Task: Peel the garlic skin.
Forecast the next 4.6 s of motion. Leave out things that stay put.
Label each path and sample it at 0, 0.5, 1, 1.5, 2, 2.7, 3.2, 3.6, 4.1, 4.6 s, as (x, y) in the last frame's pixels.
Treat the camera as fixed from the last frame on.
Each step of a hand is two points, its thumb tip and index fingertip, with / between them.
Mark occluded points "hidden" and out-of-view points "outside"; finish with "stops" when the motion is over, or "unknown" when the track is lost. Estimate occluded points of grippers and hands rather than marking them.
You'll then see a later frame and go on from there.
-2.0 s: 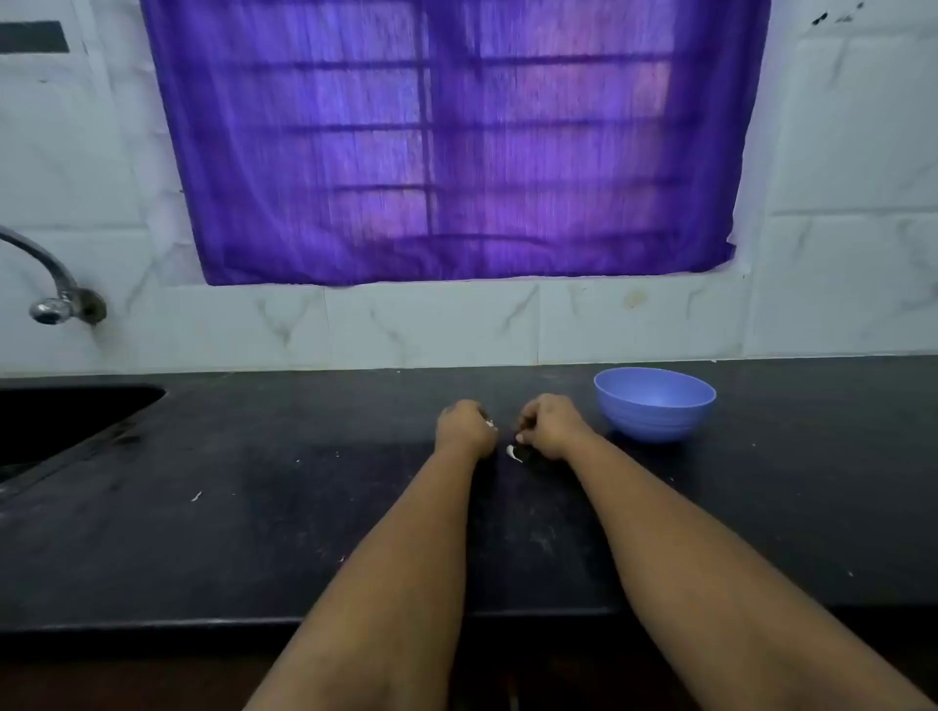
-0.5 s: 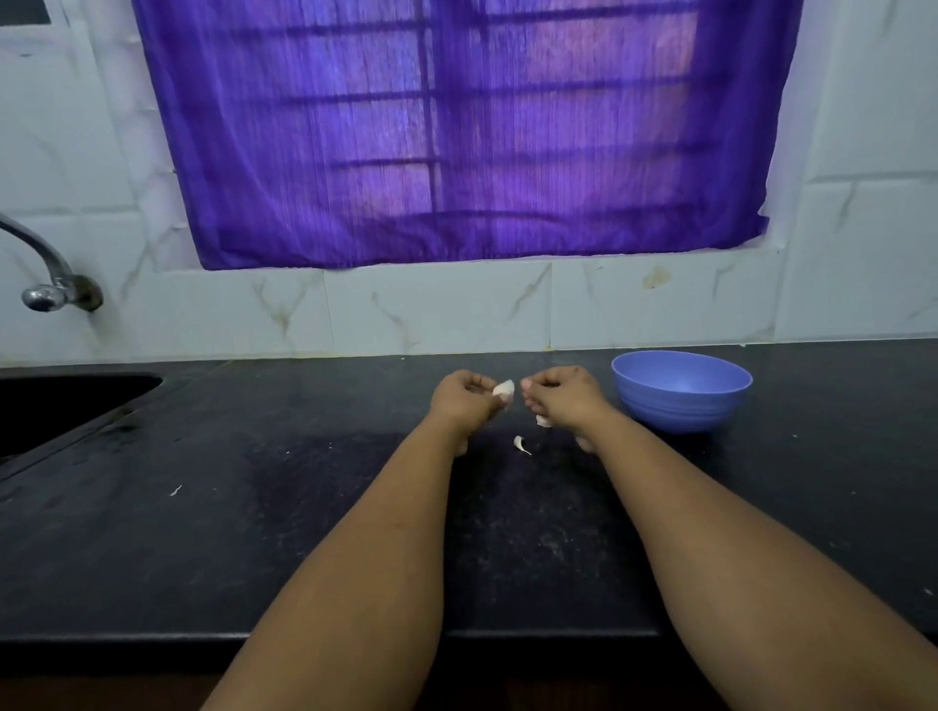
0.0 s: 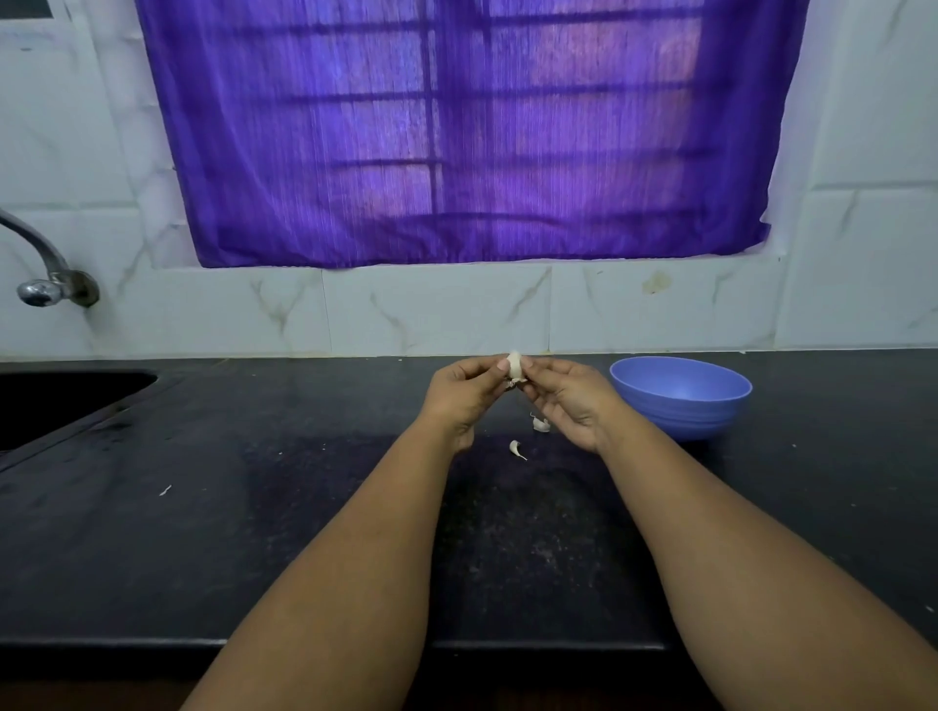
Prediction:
left hand: (507, 366)/(513, 364) (506, 383)/(506, 374) (521, 379)/(522, 372) (512, 366)/(514, 373) (508, 357)/(502, 369) (501, 363)/(510, 373) (514, 364)/(518, 370) (516, 363)/(514, 373) (495, 374)/(501, 380) (502, 367)/(512, 376)
right hand: (522, 363)/(516, 363) (514, 381)/(512, 370) (527, 375)/(516, 372) (510, 365)/(505, 370) (504, 351)/(506, 372) (508, 373)/(503, 374) (515, 369)/(512, 379) (519, 367)/(520, 382) (509, 370)/(509, 389) (502, 364)/(500, 379)

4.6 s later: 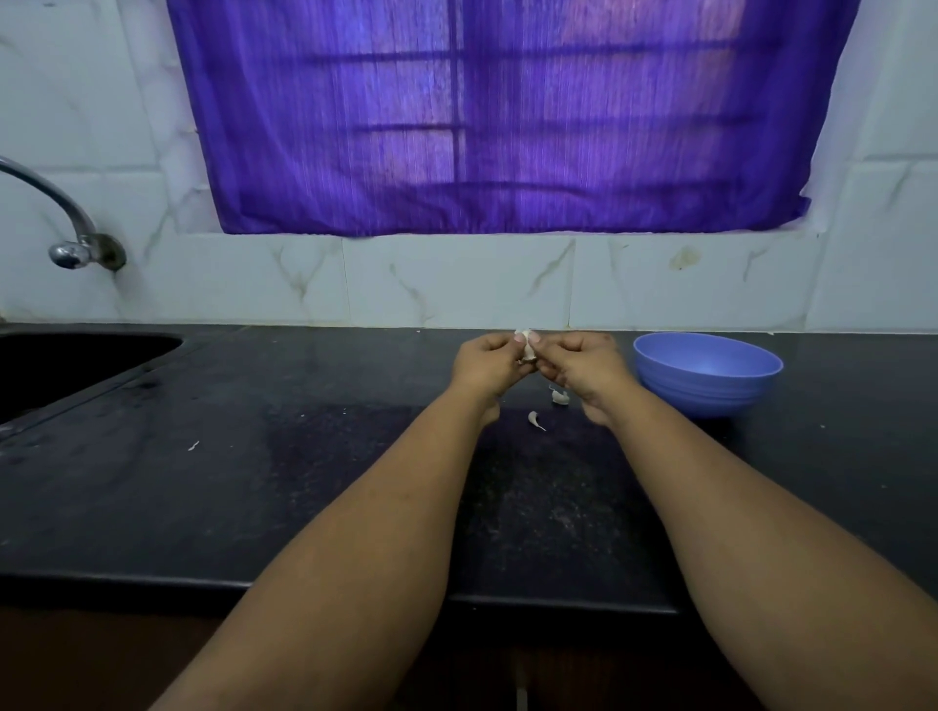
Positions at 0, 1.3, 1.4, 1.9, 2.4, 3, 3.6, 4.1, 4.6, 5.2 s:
small white garlic clove cluster: (526, 344) (535, 348) (538, 345) (517, 353) (522, 346) (528, 341) (516, 391) (490, 368) (509, 353) (521, 333)
left hand: (524, 337)/(534, 347) (534, 340)/(530, 348) (529, 337)/(531, 346) (503, 353)/(517, 350) (528, 352)/(519, 353) (536, 347)/(523, 354) (513, 390)/(504, 390) (484, 360)/(501, 352) (495, 325)/(537, 343) (536, 338)/(531, 340)
right hand: (525, 334)/(522, 349) (538, 344)/(545, 353) (543, 340)/(540, 347) (540, 342)/(530, 339) (543, 341)/(541, 353) (536, 339)/(534, 346) (553, 373)/(544, 370) (545, 362)/(554, 359) (522, 336)/(529, 339) (526, 339)/(526, 336)

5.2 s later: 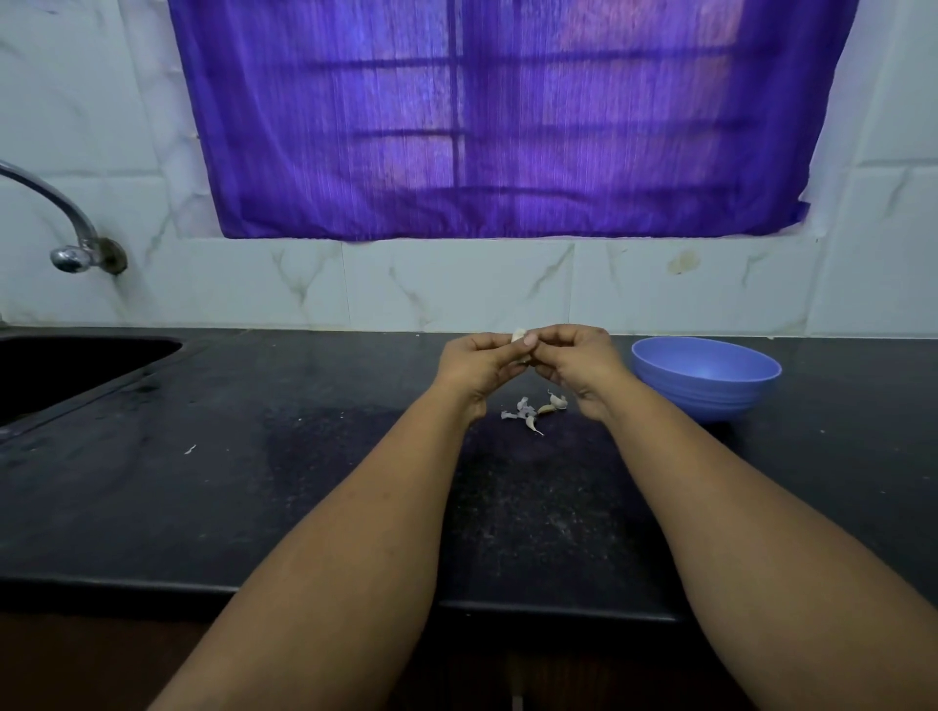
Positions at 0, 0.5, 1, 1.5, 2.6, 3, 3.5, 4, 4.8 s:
small white garlic clove cluster: (519, 337) (523, 343) (520, 334) (527, 347) (529, 344) (534, 344) (533, 350) (519, 344) (525, 341)

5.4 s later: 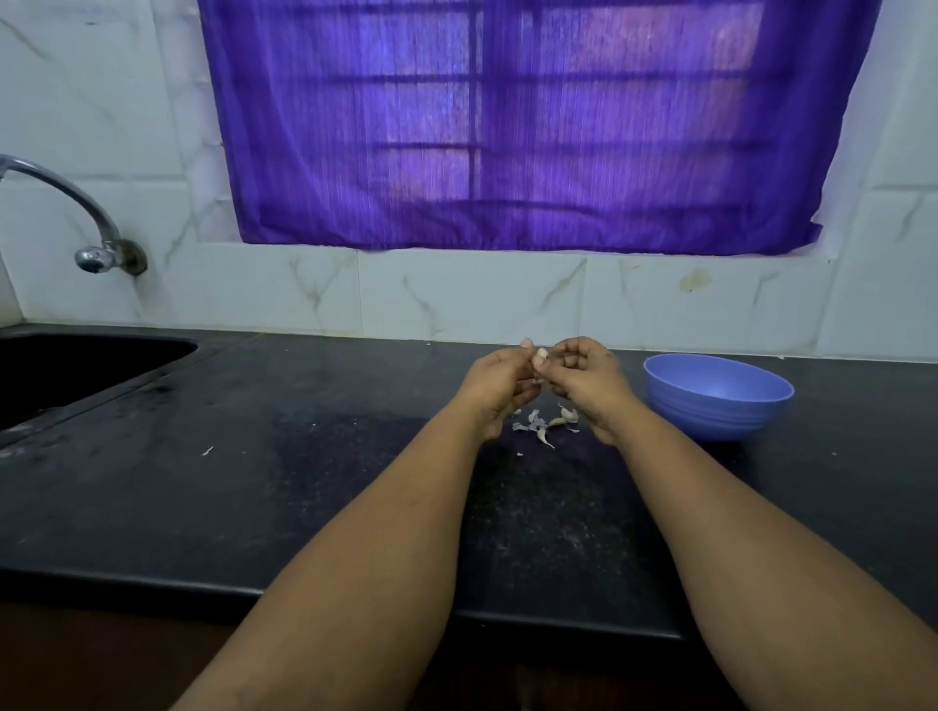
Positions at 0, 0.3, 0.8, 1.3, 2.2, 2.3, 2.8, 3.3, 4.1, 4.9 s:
left hand: (536, 345)/(543, 362) (558, 373)/(542, 371) (545, 384)/(533, 375) (551, 388)/(542, 381) (549, 374)/(551, 372) (546, 379)/(547, 377) (539, 391)/(540, 375) (542, 365)/(546, 362) (541, 375)/(538, 354) (538, 366)/(538, 366)
right hand: (533, 360)/(546, 354) (548, 350)/(545, 356) (534, 360)/(552, 355) (540, 356)/(535, 362) (561, 354)/(554, 366) (558, 363)/(551, 370) (551, 360)/(542, 351) (555, 353)/(550, 352) (534, 362)/(539, 350) (531, 378)/(536, 363)

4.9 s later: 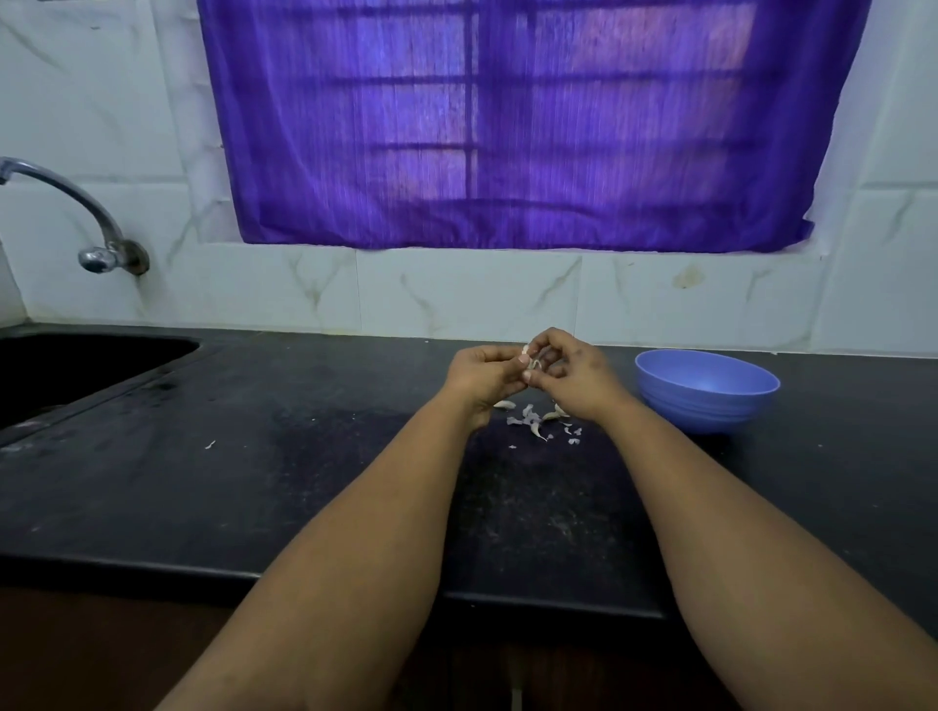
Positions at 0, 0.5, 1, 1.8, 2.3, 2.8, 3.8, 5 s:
small white garlic clove cluster: (529, 359) (534, 364) (531, 352) (527, 354) (537, 356) (555, 343) (544, 358) (539, 357)
left hand: (531, 362)/(531, 362) (533, 365)/(536, 366) (537, 353)/(532, 357) (524, 358)/(531, 364) (514, 359)/(506, 341) (509, 351)/(512, 343) (545, 365)/(538, 362) (534, 348)/(530, 364)
right hand: (524, 374)/(529, 359) (527, 379)/(532, 367) (536, 360)/(535, 350) (528, 361)/(523, 358) (533, 363)/(529, 360) (551, 341)/(544, 340) (539, 347)/(535, 360) (534, 361)/(530, 356)

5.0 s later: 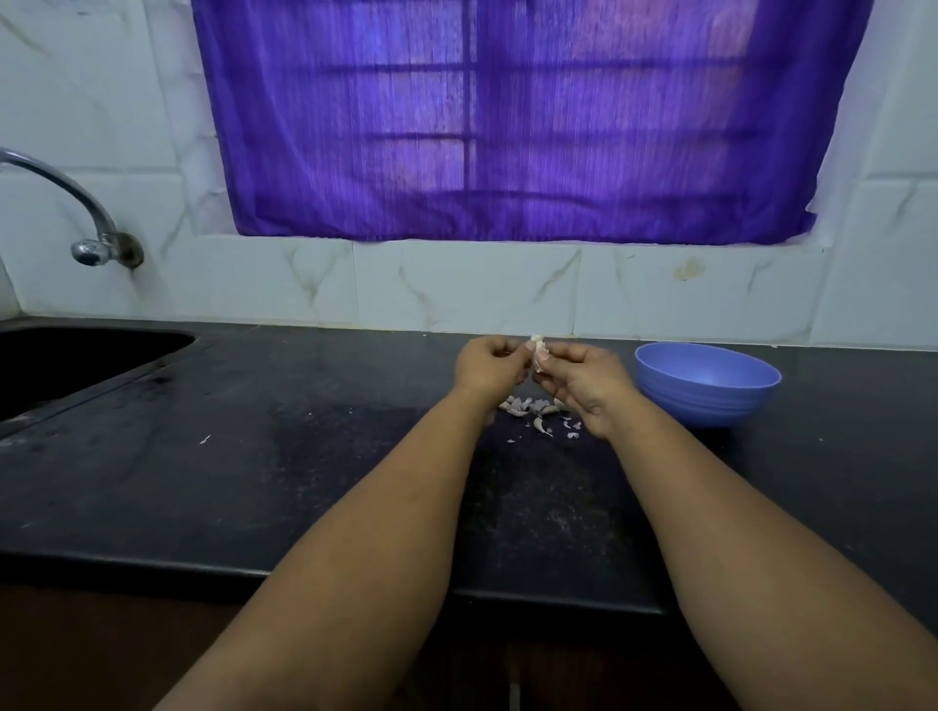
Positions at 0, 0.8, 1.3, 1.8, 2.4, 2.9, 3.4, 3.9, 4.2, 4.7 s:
left hand: (533, 341)/(529, 358) (529, 347)/(533, 350) (536, 346)/(545, 353) (531, 351)/(537, 355) (528, 332)/(536, 339) (527, 355)/(528, 346) (526, 353)/(531, 351) (530, 350)/(537, 353) (541, 365)/(540, 365) (534, 359)/(536, 355)
right hand: (533, 354)/(529, 349) (539, 350)/(536, 345) (536, 349)/(540, 348) (532, 349)/(533, 348) (551, 333)/(541, 332) (565, 379)/(555, 373) (548, 355)/(553, 352) (536, 360)/(541, 363) (535, 370)/(540, 366) (532, 363)/(542, 347)

